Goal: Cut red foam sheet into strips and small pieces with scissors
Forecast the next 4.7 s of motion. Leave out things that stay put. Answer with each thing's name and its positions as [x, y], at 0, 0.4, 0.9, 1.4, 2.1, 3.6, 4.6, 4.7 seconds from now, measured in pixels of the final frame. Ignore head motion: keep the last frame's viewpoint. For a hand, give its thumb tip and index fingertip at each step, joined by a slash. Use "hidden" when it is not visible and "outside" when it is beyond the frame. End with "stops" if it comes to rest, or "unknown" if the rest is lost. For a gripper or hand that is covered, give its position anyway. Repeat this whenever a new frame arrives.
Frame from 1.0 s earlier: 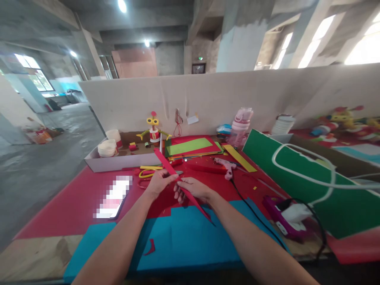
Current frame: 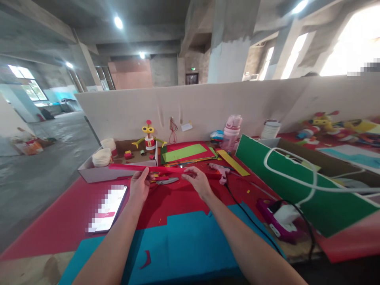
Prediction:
right hand: [183, 175]/[185, 172] [185, 172]/[187, 173] [186, 171]/[190, 173] stops

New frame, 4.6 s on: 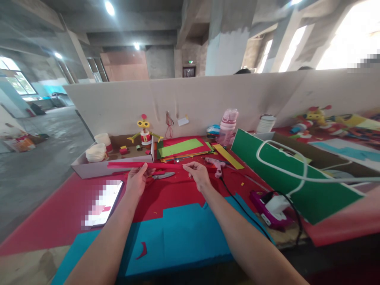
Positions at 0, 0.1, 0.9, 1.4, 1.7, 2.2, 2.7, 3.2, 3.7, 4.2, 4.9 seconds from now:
long red foam strip: [151, 165] [151, 166] [152, 166] [152, 168] [155, 171] [156, 171] [157, 170] [160, 168] [160, 170] stops
left hand: [148, 164]/[146, 166] [148, 164]/[147, 166] [149, 165]/[149, 166] [146, 164]/[145, 167] [148, 164]/[147, 168] [148, 165]/[147, 169] [147, 163]/[147, 168] [165, 175]/[166, 176] [166, 174]/[166, 178] [170, 177]/[169, 183] [167, 174]/[167, 179]
right hand: [183, 166]/[186, 167] [184, 165]/[187, 167] [178, 172]/[178, 168] [174, 177]/[176, 179] [172, 184]/[171, 183] [173, 181]/[176, 183] [172, 181]/[177, 183] [171, 179]/[175, 181] stops

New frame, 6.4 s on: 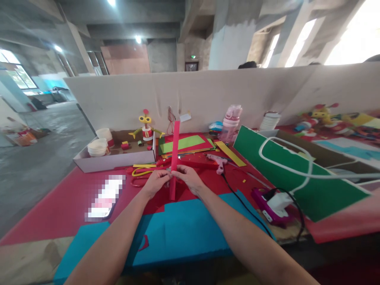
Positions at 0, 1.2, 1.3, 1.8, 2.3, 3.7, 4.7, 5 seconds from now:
long red foam strip: [175, 162] [179, 163] [175, 163] [168, 162] [168, 168] [171, 173] stops
left hand: [174, 175]/[173, 182] [178, 176]/[173, 184] [176, 173]/[173, 182] [170, 168]/[171, 171] [169, 170]/[165, 174] [170, 171]/[167, 176] [172, 173]/[171, 178] [172, 175]/[169, 182]
right hand: [172, 172]/[171, 169] [176, 168]/[171, 169] [175, 170]/[170, 170] [170, 174]/[168, 176] [171, 178]/[171, 184] [172, 177]/[174, 183] stops

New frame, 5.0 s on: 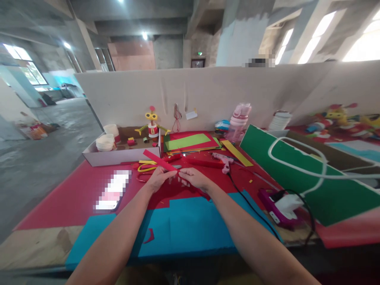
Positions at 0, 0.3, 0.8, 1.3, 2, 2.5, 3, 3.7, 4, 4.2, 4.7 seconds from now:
long red foam strip: [176, 171] [177, 173] [177, 174] [180, 166] [176, 176] [178, 170] [173, 161] [172, 164] [173, 164] [172, 164] [176, 158]
left hand: [178, 172]/[175, 178] [171, 165]/[170, 176] [151, 157]/[152, 163] [177, 167]/[175, 176] [150, 154]/[149, 159] [178, 169]/[176, 171] [171, 161]/[171, 165] [171, 164]/[170, 168] [169, 164]/[169, 168] [170, 165]/[168, 169] [167, 161]/[167, 166]
right hand: [177, 173]/[180, 180] [178, 172]/[181, 180] [180, 174]/[184, 182] [178, 167]/[179, 175] [176, 176]/[178, 185] [178, 169]/[178, 176] [173, 166]/[169, 167] [190, 158]/[191, 171] [195, 156]/[195, 169] [197, 155]/[194, 165] [184, 163]/[182, 160]

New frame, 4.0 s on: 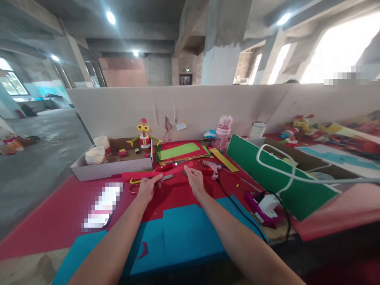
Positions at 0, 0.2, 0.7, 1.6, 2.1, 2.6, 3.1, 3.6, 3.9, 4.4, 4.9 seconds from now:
long red foam strip: [165, 173] [165, 173] [168, 168] [176, 170] [179, 166] [171, 185] [174, 185] [171, 185] [183, 191] [185, 213] [184, 230]
left hand: [162, 174]/[161, 178] [162, 175]/[161, 179] [160, 171]/[160, 176] [155, 168]/[158, 176] [142, 165]/[145, 171] [175, 185]/[172, 191] [177, 189]/[174, 195] [176, 182]/[175, 188] [177, 184]/[177, 198] [159, 183]/[164, 173] [166, 189]/[168, 184]
right hand: [186, 165]/[187, 177] [188, 164]/[185, 173] [176, 172]/[174, 170] [182, 166]/[179, 172] [188, 163]/[187, 168] [172, 177]/[173, 186] [198, 157]/[197, 164] [173, 174]/[171, 179] [180, 168]/[177, 170] [168, 192]/[168, 200] [167, 188]/[165, 196]

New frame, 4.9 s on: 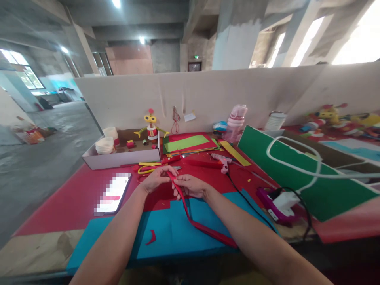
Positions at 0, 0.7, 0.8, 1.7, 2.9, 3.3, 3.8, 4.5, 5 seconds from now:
long red foam strip: [191, 221] [188, 195] [184, 178] [205, 182] [210, 188] [211, 191] [208, 183] [206, 181] [179, 163]
left hand: [173, 180]/[175, 175] [161, 165]/[163, 164] [152, 158]/[154, 156] [172, 171]/[176, 170] [176, 173]/[175, 173] [174, 171]/[172, 171] [172, 168]/[170, 168] [176, 170]/[172, 171] [172, 168]/[173, 166]
right hand: [174, 180]/[173, 187] [172, 189]/[168, 186] [178, 185]/[174, 175] [179, 170]/[180, 173] [177, 171]/[176, 174] [174, 175]/[175, 171] [176, 171]/[180, 171] [176, 171]/[180, 173] [179, 169]/[183, 172]

